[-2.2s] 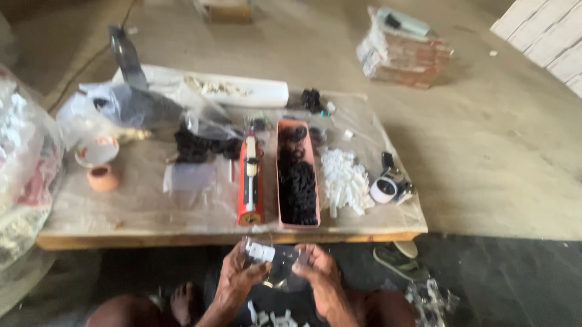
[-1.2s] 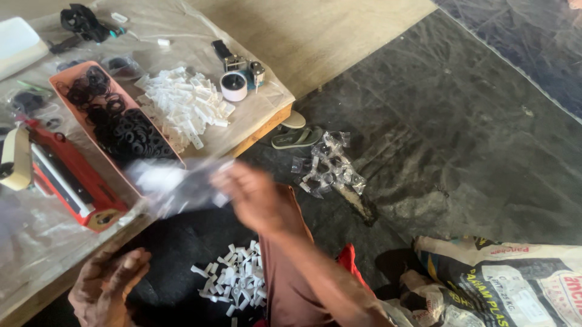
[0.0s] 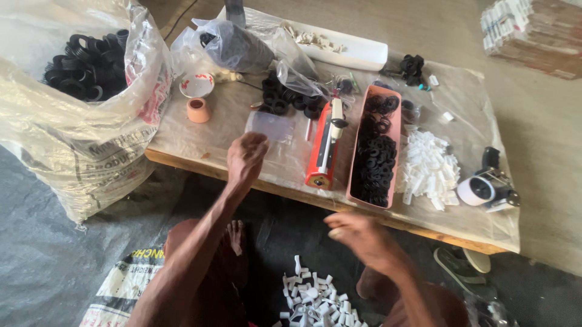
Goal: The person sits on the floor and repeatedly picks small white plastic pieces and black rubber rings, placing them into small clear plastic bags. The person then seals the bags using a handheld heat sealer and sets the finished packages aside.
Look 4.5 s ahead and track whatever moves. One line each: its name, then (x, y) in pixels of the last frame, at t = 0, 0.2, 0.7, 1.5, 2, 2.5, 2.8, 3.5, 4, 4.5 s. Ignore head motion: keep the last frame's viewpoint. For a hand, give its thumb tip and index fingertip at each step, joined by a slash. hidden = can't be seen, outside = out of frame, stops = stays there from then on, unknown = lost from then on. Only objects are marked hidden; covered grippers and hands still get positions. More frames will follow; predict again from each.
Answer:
small empty clear plastic bag: (271, 127) (271, 127) (282, 106) (294, 103) (281, 74) (299, 120) (320, 159) (330, 192) (309, 201) (301, 200)
left hand: (263, 145)/(262, 139) (265, 134)/(265, 124) (260, 133)/(259, 131) (266, 124)/(263, 124) (243, 98)/(243, 100) (281, 154)/(285, 154) (305, 179)/(305, 178) (310, 185)/(297, 156) (328, 204)/(324, 202) (329, 203)/(326, 199)
right hand: (338, 234)/(334, 224) (304, 240)/(303, 228) (312, 249)/(305, 239) (304, 250)/(309, 239) (306, 236)/(310, 230) (337, 197)/(324, 194) (327, 199)/(323, 196) (336, 212)/(333, 211) (330, 218)/(326, 213) (328, 212)/(332, 224)

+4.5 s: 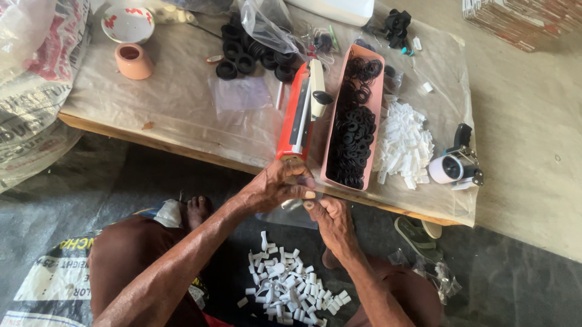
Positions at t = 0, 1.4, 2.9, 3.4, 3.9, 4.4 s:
small empty clear plastic bag: (289, 207) (301, 201) (307, 201) (310, 192) (298, 205) (295, 211)
left hand: (313, 194)/(308, 187) (319, 180)/(300, 183) (320, 185)/(309, 184) (319, 190)/(316, 181) (312, 191)/(314, 188) (309, 196)/(305, 190)
right hand: (309, 202)/(310, 212) (308, 204)/(308, 197) (309, 207)/(308, 204) (312, 198)/(312, 194) (308, 206)/(321, 211) (309, 205)/(319, 208)

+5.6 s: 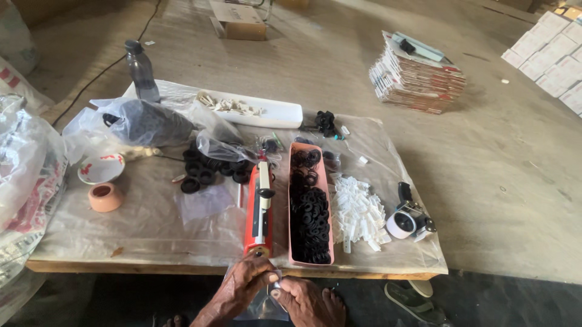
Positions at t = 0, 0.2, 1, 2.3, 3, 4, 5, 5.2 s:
small empty clear plastic bag: (266, 292) (270, 297) (267, 288) (270, 290) (266, 281) (268, 282) (287, 252) (286, 247)
left hand: (275, 279)/(271, 277) (275, 282)/(270, 277) (279, 275)/(276, 272) (278, 273)/(276, 268) (274, 268)/(269, 264) (274, 264)/(271, 263) (281, 273)/(280, 275) (273, 269)/(279, 271)
right hand: (275, 293)/(281, 284) (272, 296)/(281, 291) (272, 293)/(273, 294) (267, 296)/(278, 296) (274, 304)/(275, 305) (273, 293)/(274, 293) (280, 284)/(281, 279) (279, 286)/(280, 279)

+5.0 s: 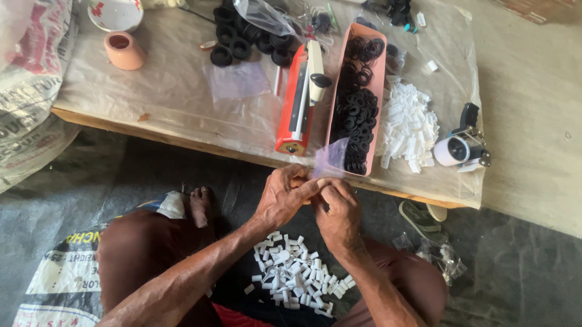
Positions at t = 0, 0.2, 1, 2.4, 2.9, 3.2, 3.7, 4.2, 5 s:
small empty clear plastic bag: (329, 162) (329, 156) (321, 171) (317, 175) (310, 181) (314, 183) (320, 193) (333, 185) (315, 188)
left hand: (319, 182)/(315, 183) (309, 175)/(314, 178) (317, 178)/(309, 176) (317, 186)/(309, 178) (313, 185)/(302, 179) (318, 191)/(313, 178) (323, 195)/(314, 184) (321, 190)/(323, 186) (318, 181)/(314, 176)
right hand: (315, 193)/(317, 187) (313, 194)/(316, 187) (340, 173)/(337, 175) (341, 171)/(333, 179) (329, 177)/(322, 185) (318, 183)/(317, 184) (326, 181)/(321, 184) (334, 176)/(331, 180) (337, 175)/(330, 178)

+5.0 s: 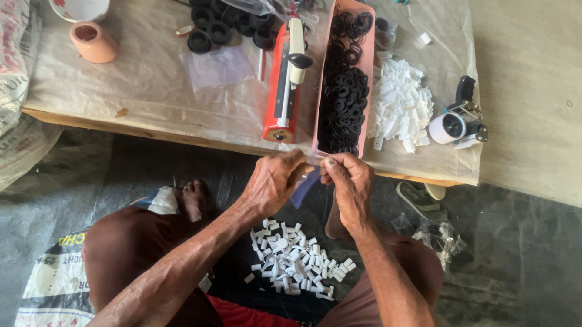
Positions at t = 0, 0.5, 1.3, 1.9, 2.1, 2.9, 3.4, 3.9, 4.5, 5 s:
small empty clear plastic bag: (306, 175) (300, 172) (297, 187) (311, 182) (311, 180) (307, 177) (311, 185) (310, 185) (304, 189) (302, 172)
left hand: (309, 168)/(305, 163) (306, 169)/(297, 170) (305, 171)/(296, 169) (303, 178)/(308, 170) (298, 180)/(305, 173) (306, 174)/(294, 174) (301, 176)/(305, 170) (304, 177)/(297, 178) (307, 180)/(291, 178) (298, 163)/(296, 163)
right hand: (329, 160)/(322, 165) (334, 157)/(325, 163) (340, 153)/(329, 158) (323, 167)/(320, 165) (324, 168)/(321, 166) (316, 171)/(317, 170) (319, 167)/(319, 166) (318, 169)/(319, 166) (316, 170)/(315, 169) (321, 168)/(322, 165)

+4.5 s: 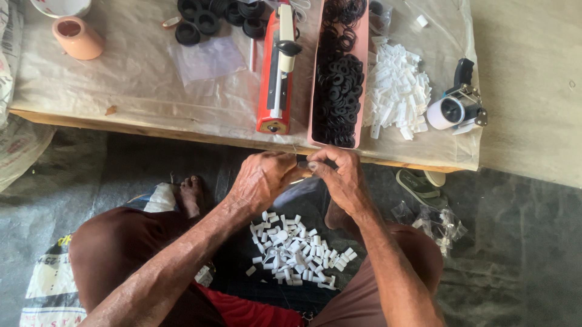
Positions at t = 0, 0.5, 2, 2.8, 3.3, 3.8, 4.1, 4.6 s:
small empty clear plastic bag: (299, 183) (297, 166) (288, 181) (291, 175) (283, 180) (288, 179) stops
left hand: (303, 173)/(286, 172) (293, 157)/(291, 156) (301, 166)/(301, 160) (301, 165)/(298, 162) (298, 161)/(298, 158) (301, 163)/(298, 156) (299, 159)/(296, 153) (300, 166)/(300, 160)
right hand: (311, 164)/(311, 162) (317, 161)/(317, 159) (302, 191)/(305, 187) (291, 185)/(293, 178) (293, 185)/(294, 180) (293, 177)/(303, 182) (296, 177)/(304, 186) (293, 183)/(297, 182)

